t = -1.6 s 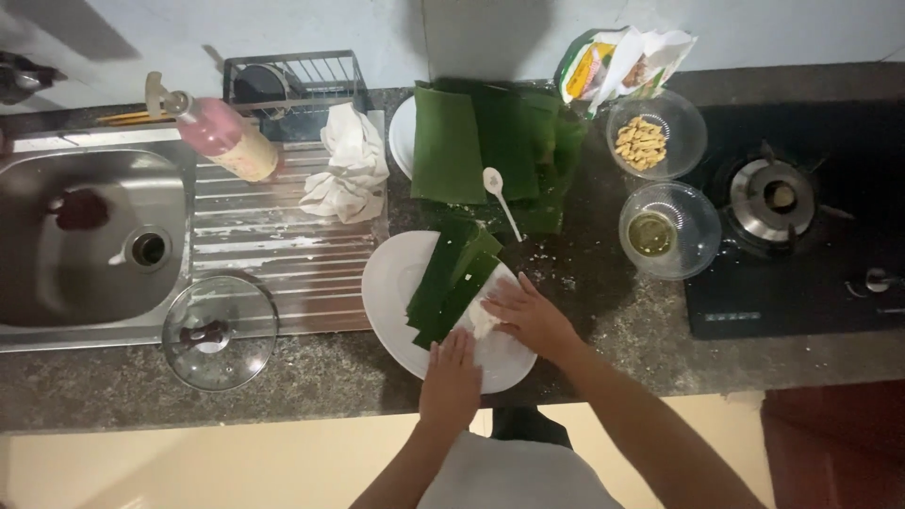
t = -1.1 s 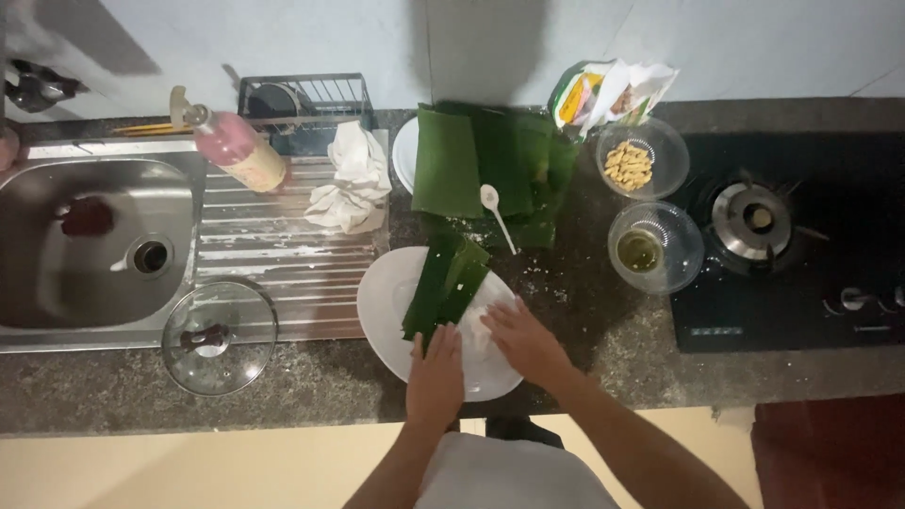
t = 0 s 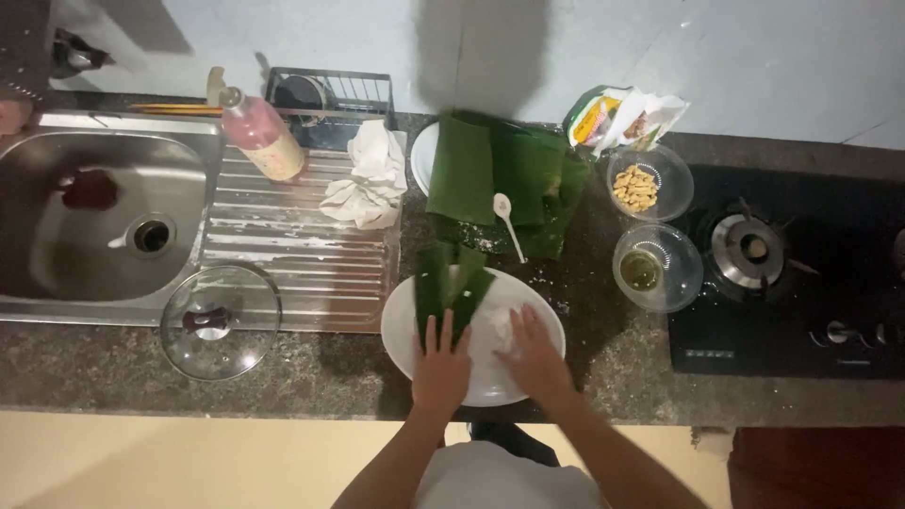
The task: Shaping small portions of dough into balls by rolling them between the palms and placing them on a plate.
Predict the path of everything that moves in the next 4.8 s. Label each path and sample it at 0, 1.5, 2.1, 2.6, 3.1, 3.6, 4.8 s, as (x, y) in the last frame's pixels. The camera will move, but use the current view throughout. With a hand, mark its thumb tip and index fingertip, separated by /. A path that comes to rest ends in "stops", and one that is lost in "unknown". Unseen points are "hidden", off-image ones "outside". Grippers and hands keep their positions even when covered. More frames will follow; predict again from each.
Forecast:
white dough: (502, 329) (501, 337) (506, 348) (506, 351) (503, 354) (496, 343) (535, 334)
left hand: (468, 358)/(466, 329) (459, 351)/(455, 323) (463, 353)/(454, 323) (459, 352)/(454, 325) (461, 354)/(455, 322) (460, 354)/(458, 324) (528, 313)/(518, 339)
right hand: (500, 348)/(511, 312) (501, 312)/(496, 298) (506, 340)/(501, 325) (518, 343)/(516, 328) (513, 369)/(506, 341) (492, 351)/(496, 331) (552, 332)/(514, 342)

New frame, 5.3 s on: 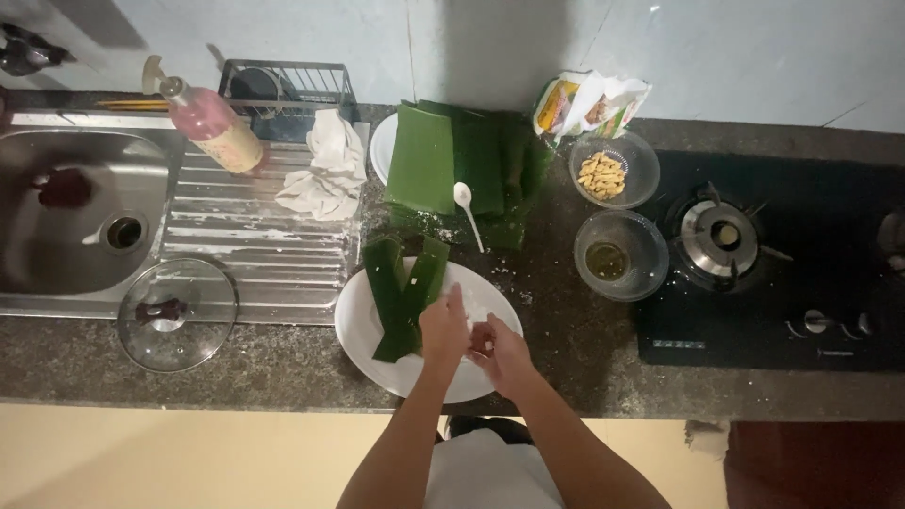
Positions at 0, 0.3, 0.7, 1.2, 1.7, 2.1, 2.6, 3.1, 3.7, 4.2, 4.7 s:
white dough: (477, 322) hidden hidden hidden hidden hidden (464, 307) hidden hidden hidden (443, 333)
left hand: (462, 285)/(468, 315) (491, 326)/(488, 317) (484, 326)/(486, 302) (475, 325)/(471, 302) (431, 298)/(459, 301) (449, 300)/(457, 309) (455, 301)/(465, 295) (439, 296)/(448, 278) (440, 320)/(445, 290) (439, 311)/(436, 280) (507, 324)/(512, 302)
right hand: (491, 318)/(473, 330) (480, 298)/(466, 319) (475, 300)/(459, 319) (474, 329)/(478, 330) (462, 304)/(473, 310) (455, 313)/(467, 278) (474, 308)/(457, 301) (449, 309)/(454, 306) (460, 283)/(477, 263) (480, 293)/(463, 291) (506, 295)/(492, 306)

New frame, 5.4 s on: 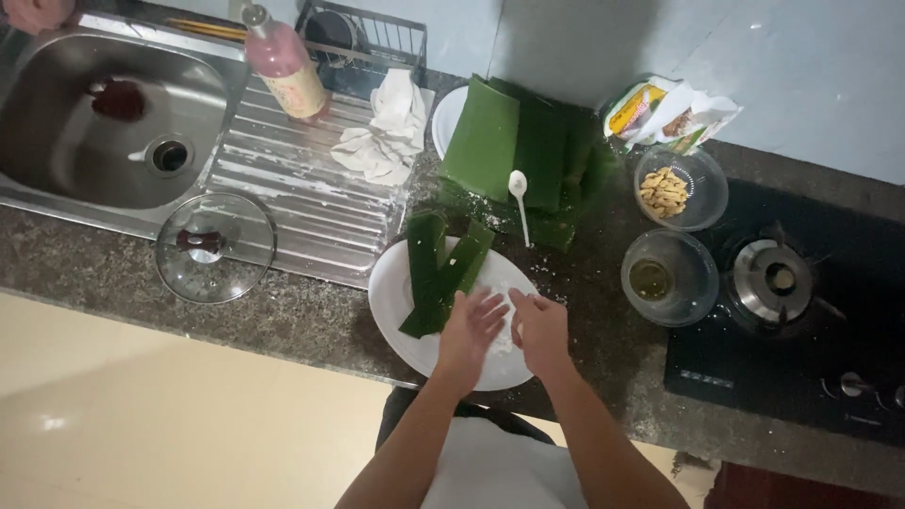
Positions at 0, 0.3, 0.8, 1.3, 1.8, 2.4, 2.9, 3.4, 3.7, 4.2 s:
left hand: (461, 292)/(489, 288) (483, 292)/(507, 274) (504, 303)/(522, 279) (487, 307)/(476, 290) (397, 269)/(362, 235) (458, 281)/(435, 239) (489, 295)/(476, 247) (501, 300)/(522, 305) (490, 302)/(510, 312) (504, 305)/(504, 302)
right hand: (510, 293)/(513, 322) (507, 308)/(510, 319) (498, 326)/(490, 277) (483, 338)/(458, 311) (475, 296)/(469, 283) (503, 254)/(531, 228) (492, 266)/(540, 259) (509, 297)/(489, 287) (526, 297)/(505, 294) (539, 298)/(523, 292)

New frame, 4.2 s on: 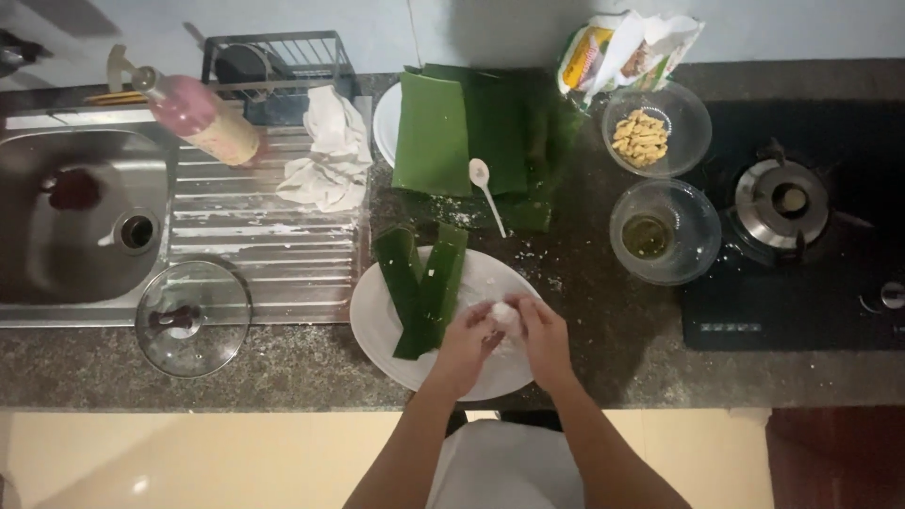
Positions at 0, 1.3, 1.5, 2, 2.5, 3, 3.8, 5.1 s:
left hand: (492, 312)/(494, 307) (507, 308)/(513, 314) (495, 320)/(492, 308) (539, 362)/(499, 318) (508, 351)/(484, 321) (472, 347)/(468, 324) (483, 343)/(476, 316) (493, 340)/(489, 323)
right hand: (522, 301)/(506, 297) (532, 326)/(521, 311) (605, 284)/(601, 265) (604, 261)/(633, 223) (627, 246)/(621, 273) (523, 314)/(511, 315) (493, 328)/(489, 326) (500, 343)/(492, 333)

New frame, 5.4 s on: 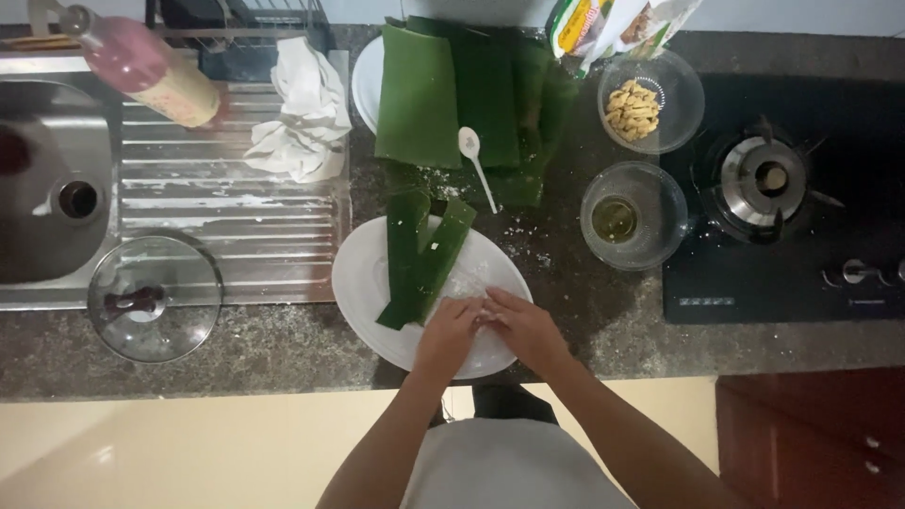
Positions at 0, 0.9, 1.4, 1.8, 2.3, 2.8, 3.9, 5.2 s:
white dough: (482, 314) (488, 302) (486, 303) (484, 303) (462, 305) (473, 308) (480, 303) (468, 295)
left hand: (482, 319)/(482, 309) (470, 322)/(467, 303) (478, 331)/(467, 301) (461, 330)/(459, 298) (429, 330)/(432, 298) (459, 332)/(460, 309) (462, 310)/(465, 294) (456, 316)/(449, 293)
right hand: (488, 318)/(483, 301) (519, 303)/(516, 282) (565, 244)/(603, 222) (610, 235)/(589, 246) (480, 321)/(471, 313) (494, 324)/(469, 306) (504, 317)/(498, 291) (481, 303)/(471, 291)

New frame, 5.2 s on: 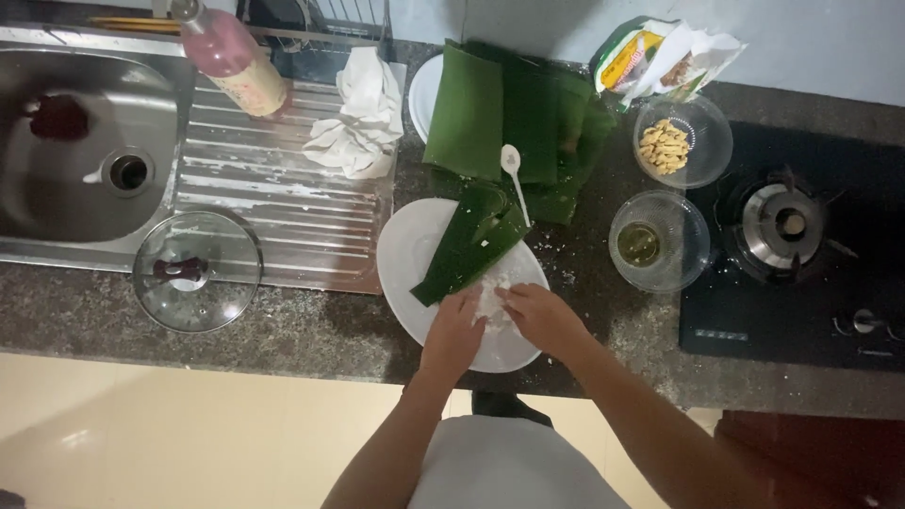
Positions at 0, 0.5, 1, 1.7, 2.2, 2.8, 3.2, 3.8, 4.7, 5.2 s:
white dough: (492, 301) (508, 306) (514, 305) (499, 300) (505, 299) (503, 301) (485, 298) (498, 298) (506, 313) (502, 307)
left hand: (483, 318)/(478, 295) (486, 311)/(491, 299) (489, 330)/(489, 303) (481, 333)/(473, 326) (483, 321)/(491, 304) (499, 316)/(494, 304) (465, 314)/(470, 305) (494, 289)/(497, 265) (490, 326)/(490, 314) (495, 322)/(493, 300)
right hand: (508, 308)/(498, 296) (526, 330)/(520, 306) (525, 323)/(537, 298) (508, 332)/(509, 275) (512, 317)/(505, 280) (517, 312)/(507, 288) (486, 317)/(482, 300) (513, 307)/(508, 298) (523, 311)/(519, 292) (517, 321)/(501, 297)

